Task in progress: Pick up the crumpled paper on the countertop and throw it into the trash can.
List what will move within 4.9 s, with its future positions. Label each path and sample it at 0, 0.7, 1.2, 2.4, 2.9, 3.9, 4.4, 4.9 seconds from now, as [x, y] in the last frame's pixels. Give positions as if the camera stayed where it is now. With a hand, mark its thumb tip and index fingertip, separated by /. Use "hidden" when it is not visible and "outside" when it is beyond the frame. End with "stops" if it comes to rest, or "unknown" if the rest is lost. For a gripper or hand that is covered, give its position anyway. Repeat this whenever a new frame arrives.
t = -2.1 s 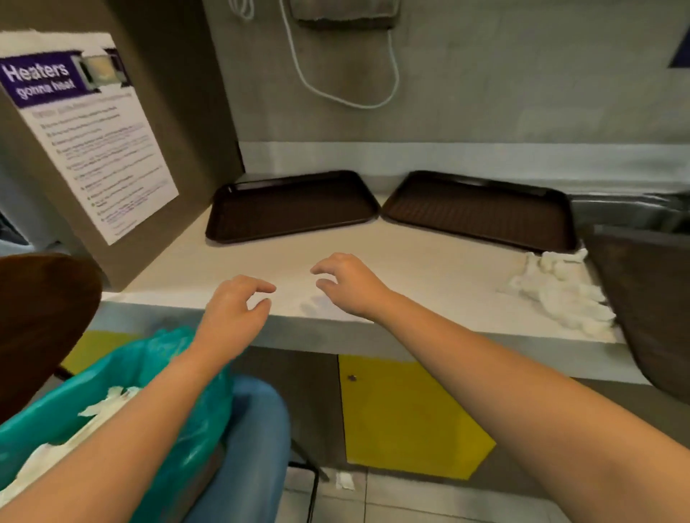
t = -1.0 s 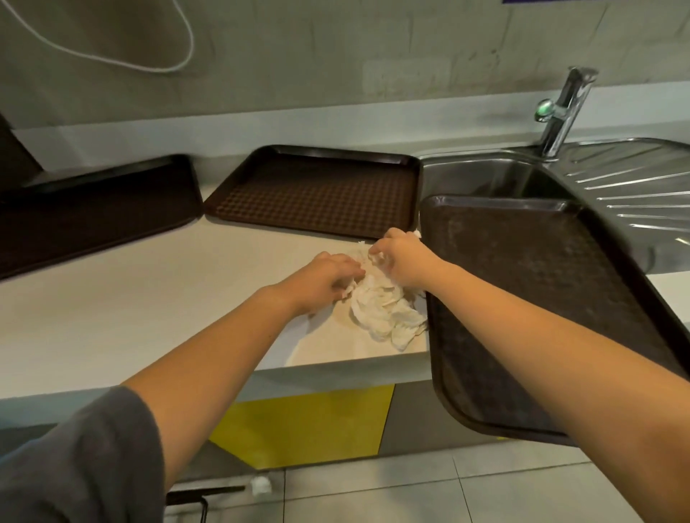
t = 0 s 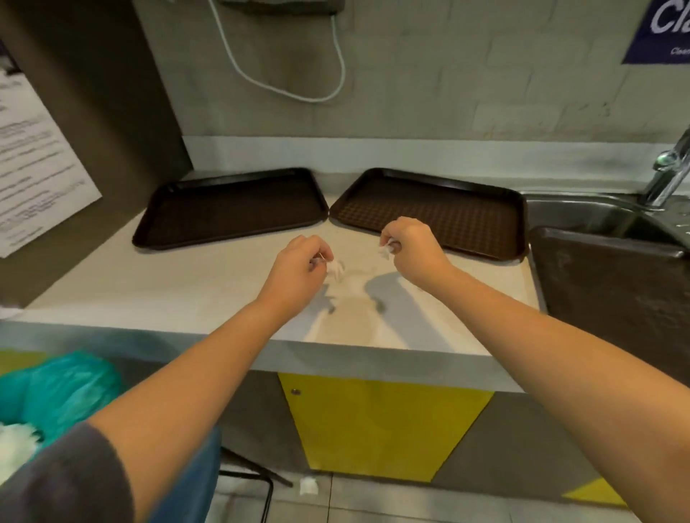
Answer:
small crumpled white paper: [333, 269] outside hidden hidden hidden hidden hidden hidden
crumpled white paper: [386, 251] outside outside hidden hidden hidden hidden hidden
crumpled white paper: [485, 315] [485, 315] [485, 315] [485, 315] [489, 328] [263, 295] outside outside
crumpled white paper: [522, 327] [522, 327] [522, 327] [522, 327] [521, 336] [304, 302] [30, 396] outside
left hand: [318, 258]/[331, 257] outside outside [446, 289]/[444, 278] [491, 322]/[493, 308] [249, 293]/[254, 293] outside outside
right hand: [398, 239]/[383, 237] outside outside [483, 297]/[475, 278] [519, 337]/[513, 306] [309, 297]/[302, 290] [32, 386]/[30, 375] outside

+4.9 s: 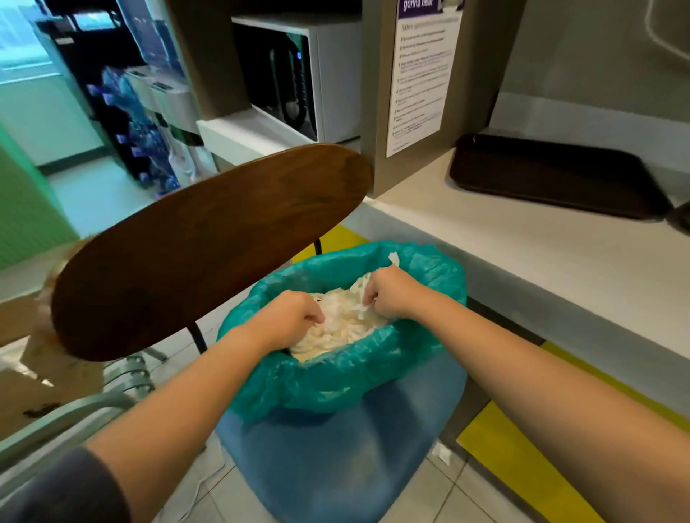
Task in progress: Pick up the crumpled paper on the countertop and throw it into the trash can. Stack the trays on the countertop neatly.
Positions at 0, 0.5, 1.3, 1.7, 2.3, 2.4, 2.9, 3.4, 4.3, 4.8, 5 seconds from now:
crumpled white paper: [327, 316] [350, 307] hidden hidden hidden hidden hidden hidden hidden hidden hidden
crumpled white paper: [363, 301] [379, 289] hidden hidden hidden hidden hidden hidden hidden hidden hidden
dark brown plastic tray: [555, 176] [555, 176] [555, 176] [555, 176] [537, 181] [534, 184] [517, 203] [511, 242] [558, 298] [516, 302] [516, 302]
left hand: [307, 317]/[323, 316] [350, 260]/[361, 259] [520, 220]/[520, 210] [539, 194]/[533, 189] [474, 167]/[458, 159] [466, 169]/[451, 160] [440, 179]/[431, 167] [434, 203]/[425, 191] [507, 211]/[501, 201] [661, 223]/[662, 213] outside
right hand: [380, 299]/[365, 303] [402, 263]/[379, 261] [610, 233]/[602, 211] [634, 209]/[628, 197] [632, 195]/[646, 190] [637, 193]/[648, 191] [656, 209]/[662, 207] [671, 258]/[678, 258] outside outside outside

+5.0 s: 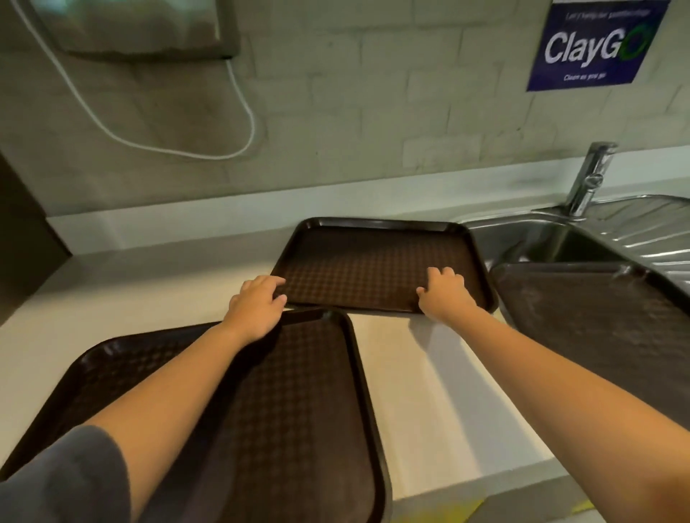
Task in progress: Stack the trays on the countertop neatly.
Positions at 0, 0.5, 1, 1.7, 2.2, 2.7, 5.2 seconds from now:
dark brown plastic tray: [383, 265] [379, 276] [376, 252] [272, 323] [225, 411] [242, 415] [290, 433]
scuffed dark brown plastic tray: [604, 329] [604, 329] [604, 329] [604, 329] [604, 329] [604, 329] [495, 279]
left hand: [284, 293]/[285, 278] [299, 261]/[290, 247] [277, 242]/[275, 219] [103, 347]/[106, 325] [8, 467]/[5, 439] [50, 450]/[36, 440] unknown
right hand: [420, 285]/[431, 272] [469, 257]/[480, 243] [469, 236]/[482, 221] [385, 289]/[389, 287] [355, 363]/[351, 362] [384, 381]/[381, 370] [646, 307]/[671, 306]

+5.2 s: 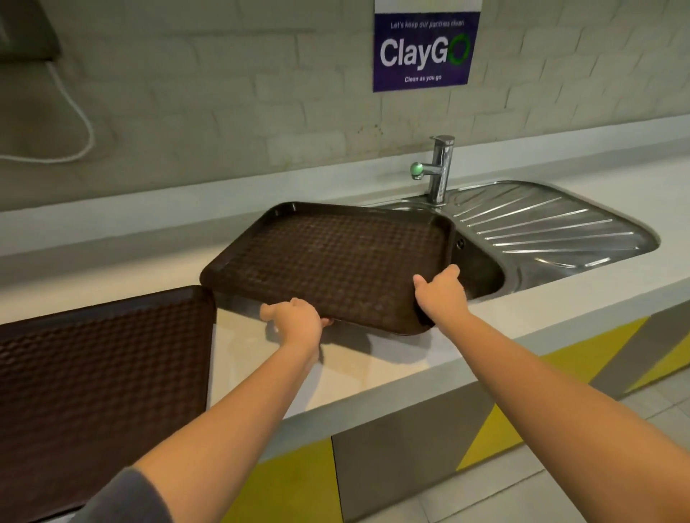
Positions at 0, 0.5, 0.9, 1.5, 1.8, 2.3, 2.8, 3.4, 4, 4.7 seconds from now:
dark brown plastic tray: [91, 491] [91, 491] [91, 491] [91, 491] [91, 491] [103, 490] [109, 468] [54, 390] [28, 383] [5, 379]
dark brown plastic tray: [92, 394] [92, 394] [92, 394] [92, 394] [92, 394] outside [15, 489] outside outside outside
scuffed dark brown plastic tray: [340, 264] [270, 270] [182, 306] [74, 380] [62, 407] [60, 408] [71, 383] [15, 317] outside outside
right hand: [419, 275]/[446, 272] [378, 258]/[375, 267] [295, 271]/[292, 280] [199, 326]/[207, 343] [188, 349]/[205, 360] [185, 358]/[217, 371] [194, 337]/[205, 356] [133, 270]/[140, 285] [95, 273]/[106, 276] [66, 264]/[94, 269]

